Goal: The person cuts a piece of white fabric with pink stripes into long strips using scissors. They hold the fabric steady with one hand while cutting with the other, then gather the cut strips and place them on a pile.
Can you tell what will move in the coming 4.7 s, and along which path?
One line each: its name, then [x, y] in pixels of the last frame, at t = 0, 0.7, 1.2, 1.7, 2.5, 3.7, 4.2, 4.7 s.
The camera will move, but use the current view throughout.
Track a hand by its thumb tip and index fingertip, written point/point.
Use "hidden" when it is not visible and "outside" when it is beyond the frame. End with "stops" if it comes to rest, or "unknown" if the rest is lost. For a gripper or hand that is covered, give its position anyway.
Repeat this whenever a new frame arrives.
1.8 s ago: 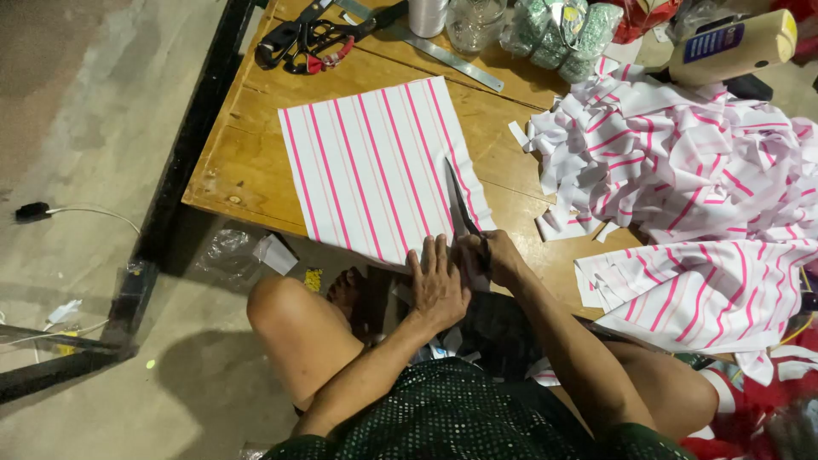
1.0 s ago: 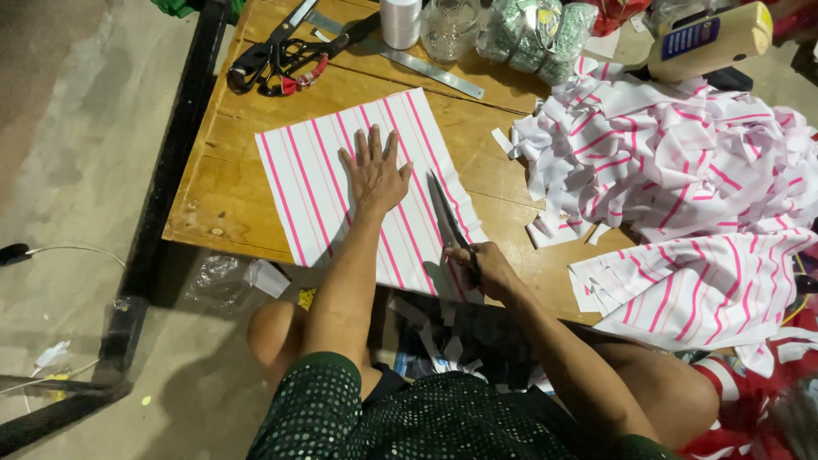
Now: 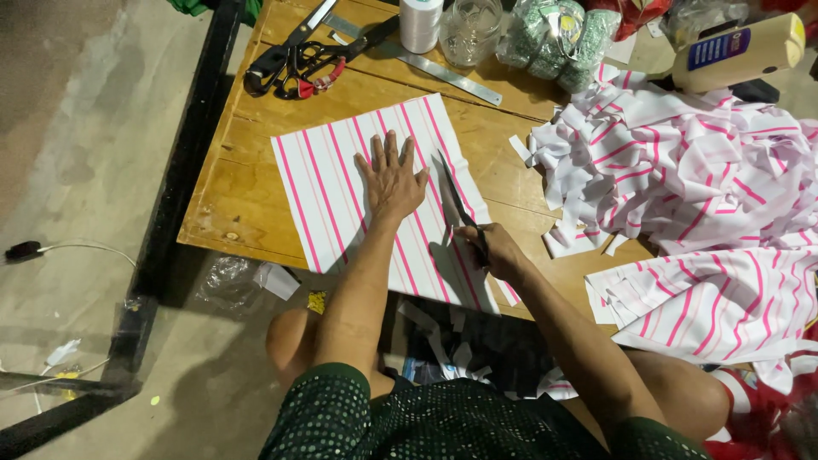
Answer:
black-handled scissors: [464, 212] [459, 200] [456, 187] [450, 178] [442, 158] [430, 226] [427, 231] [436, 227]
white and pink fabric strip: [474, 201] [474, 201] [474, 201] [474, 201] [474, 201] [474, 201] [522, 218] [619, 190]
left hand: [426, 171]/[410, 141] [427, 172]/[411, 140] [429, 172]/[411, 140] [428, 171]/[410, 140] [426, 172]/[408, 140] [401, 159]/[389, 136] [472, 190]/[455, 169] [528, 159]/[526, 154]
right hand: [456, 229]/[467, 246] [448, 218]/[461, 234] [444, 205]/[456, 220] [440, 193]/[453, 208] [432, 175]/[444, 192] [447, 263]/[449, 252] [445, 256]/[447, 254] [450, 249]/[452, 250]

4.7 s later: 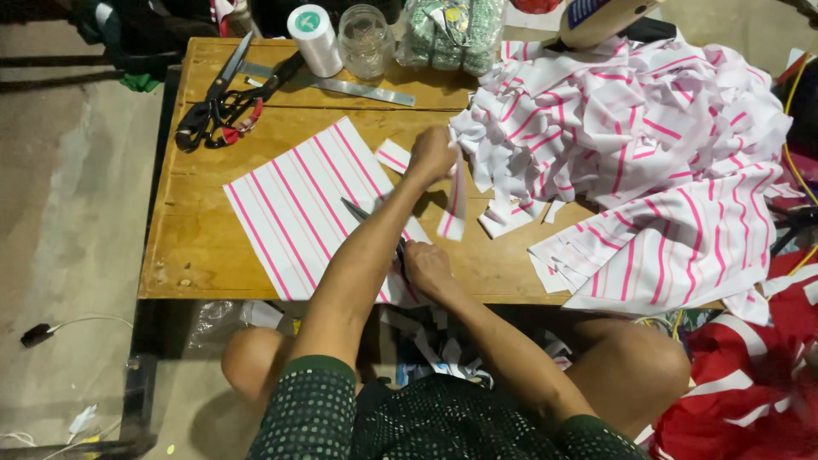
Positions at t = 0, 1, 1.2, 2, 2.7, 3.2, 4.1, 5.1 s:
black-handled scissors: [390, 236] [394, 217] [409, 207] [490, 300] [488, 309] [483, 305] [474, 296] [450, 285]
white fabric piece with pink stripes: [326, 215] [341, 220] [340, 214] [334, 200] stops
left hand: [453, 153]/[452, 149] [350, 214]/[320, 188] [343, 201]/[313, 177] [375, 210]/[348, 187] [418, 268]/[384, 237] [422, 270]/[385, 236] [430, 275]/[388, 240] [432, 283]/[390, 243]
right hand: [407, 254]/[411, 255] [420, 238]/[422, 234] [426, 236]/[430, 229] [497, 338]/[518, 343] [485, 338]/[502, 343] [483, 333]/[502, 344] [469, 330]/[489, 337] [443, 314]/[465, 325]

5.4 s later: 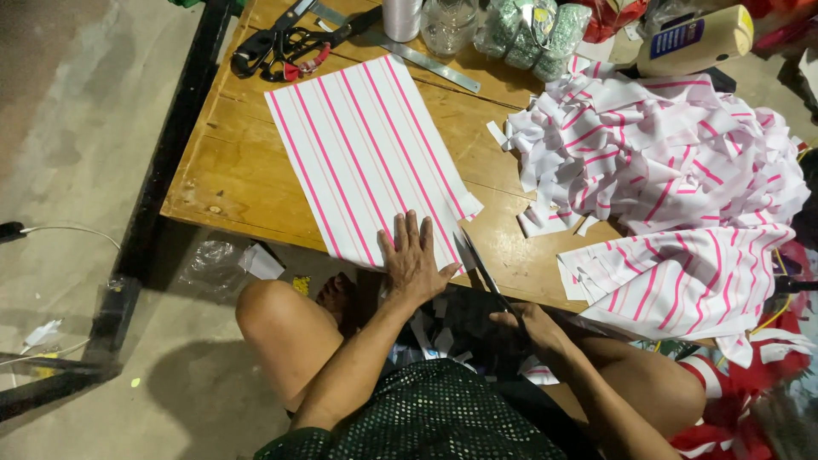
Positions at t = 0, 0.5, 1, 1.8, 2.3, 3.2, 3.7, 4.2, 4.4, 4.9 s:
black-handled scissors: [489, 284] [478, 264] [469, 254] [464, 243] [456, 227] [444, 202] [440, 188] [436, 196] [442, 207] [450, 224]
white fabric piece with pink stripes: [371, 166] [370, 167] [367, 168] [368, 167] [370, 168] [367, 169] [366, 168] [365, 175] [371, 185] [378, 200]
left hand: [459, 267]/[427, 218] [459, 269]/[427, 220] [459, 271]/[425, 222] [443, 276]/[425, 223] [443, 282]/[425, 224] [447, 275]/[425, 225] [449, 271]/[425, 233] [441, 277]/[422, 242] [450, 297]/[434, 260] [448, 304]/[440, 272]
right hand: [479, 321]/[496, 334] [470, 288]/[479, 300] [459, 271]/[470, 284] [455, 261]/[467, 276] [449, 247]/[462, 261] [438, 208]/[451, 223] [432, 201]/[443, 213] [433, 212]/[442, 222] [437, 226]/[447, 235] [442, 244]/[453, 252]

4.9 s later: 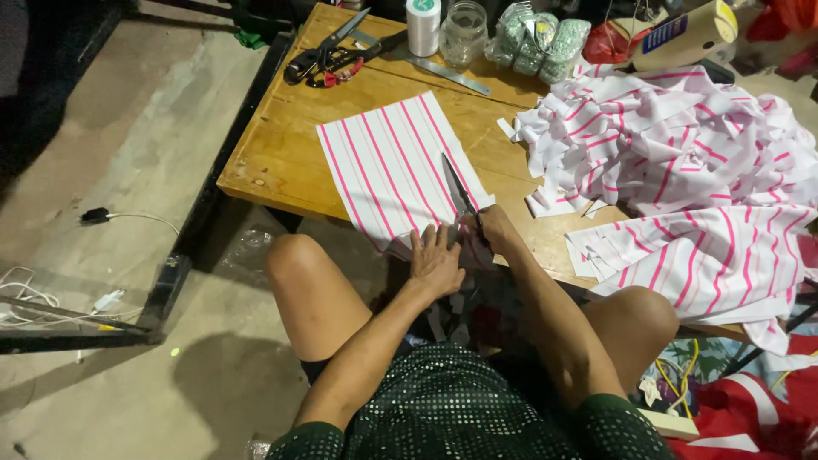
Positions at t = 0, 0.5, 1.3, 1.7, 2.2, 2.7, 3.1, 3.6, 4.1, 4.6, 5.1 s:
black-handled scissors: [467, 203] [474, 210] [476, 209] [472, 200] [467, 191] [461, 178] [458, 175] [454, 162] [455, 167] [448, 150] [449, 145]
left hand: [463, 274]/[456, 246] [436, 188]/[424, 165] [440, 192]/[423, 158] stops
right hand: [459, 221]/[470, 230] [467, 227]/[474, 238] [466, 225]/[478, 239] [465, 213]/[477, 228] [464, 203]/[474, 220] [453, 189]/[465, 206] [451, 205]/[457, 201] [444, 167]/[458, 184] [445, 172]/[458, 190] [440, 157]/[450, 172] [441, 153]/[451, 167]

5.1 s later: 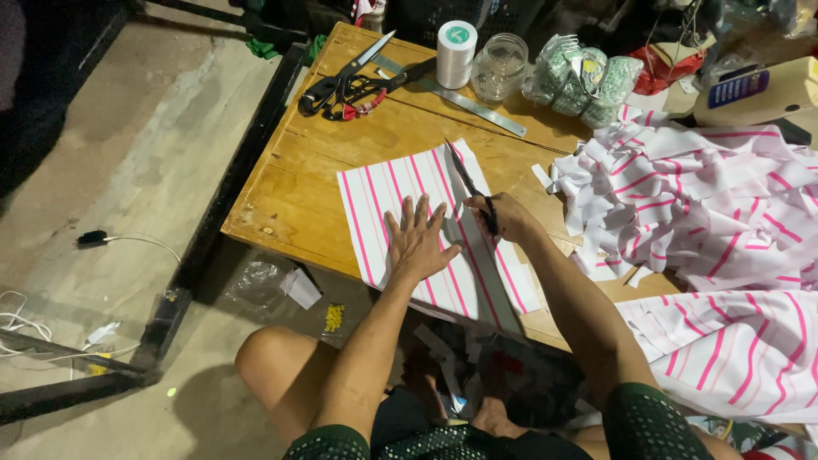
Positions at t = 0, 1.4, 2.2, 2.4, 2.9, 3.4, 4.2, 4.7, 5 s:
black-handled scissors: [473, 190] [469, 237] [442, 236] [427, 232] [464, 240] [510, 248] [521, 244] [520, 246] [526, 241]
white fabric piece with pink stripes: [422, 231] [416, 230] [399, 210] [399, 210] [415, 225] [412, 206] stops
white and pink fabric strip: [500, 230] [500, 230] [520, 218] hidden hidden hidden hidden hidden hidden
left hand: [460, 249]/[444, 205] [439, 226]/[425, 193] [514, 217]/[512, 213] [636, 174]/[648, 131] [423, 240]/[414, 206] [409, 193]/[396, 165] [470, 272]/[451, 228] [460, 260]/[437, 215] [437, 244]/[412, 209]
right hand: [464, 200]/[475, 215] [477, 264]/[477, 266] [464, 261]/[468, 265] [463, 268]/[468, 272] [481, 259]/[481, 255] [527, 290]/[525, 280] [530, 283]/[537, 280] stops

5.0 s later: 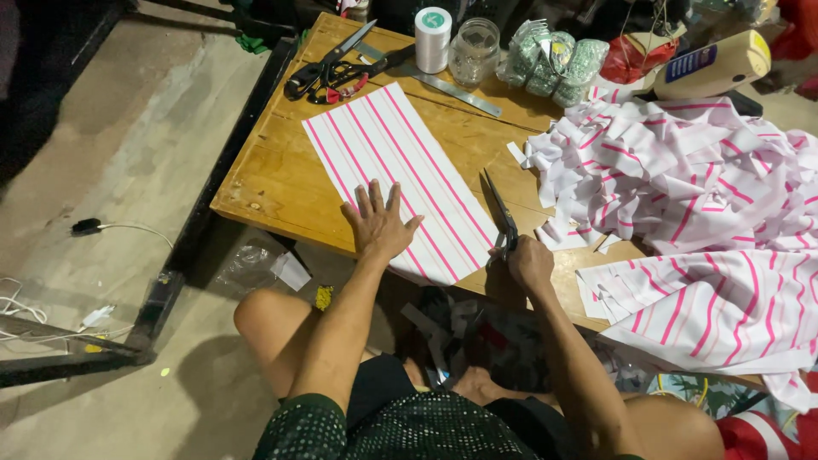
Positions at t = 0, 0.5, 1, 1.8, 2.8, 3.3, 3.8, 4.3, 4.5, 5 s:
black-handled scissors: [505, 217] [524, 261] [538, 317] [529, 296] [522, 290] [516, 285] [511, 277] [506, 267] [505, 269] [498, 262]
left hand: [419, 218]/[395, 186] [473, 254]/[448, 212] [480, 254]/[446, 207] [483, 260]/[448, 211] [484, 263]/[448, 212] [485, 264]/[448, 213] [488, 268]/[449, 216] [490, 273]/[452, 218] stops
right hand: [510, 251]/[517, 250] [528, 291]/[537, 299] [552, 344]/[571, 361] [536, 323]/[542, 333] [524, 317]/[539, 330] [517, 312]/[532, 327] [505, 307]/[520, 319] [493, 295]/[514, 311] [503, 296]/[519, 311] [494, 286]/[510, 301]

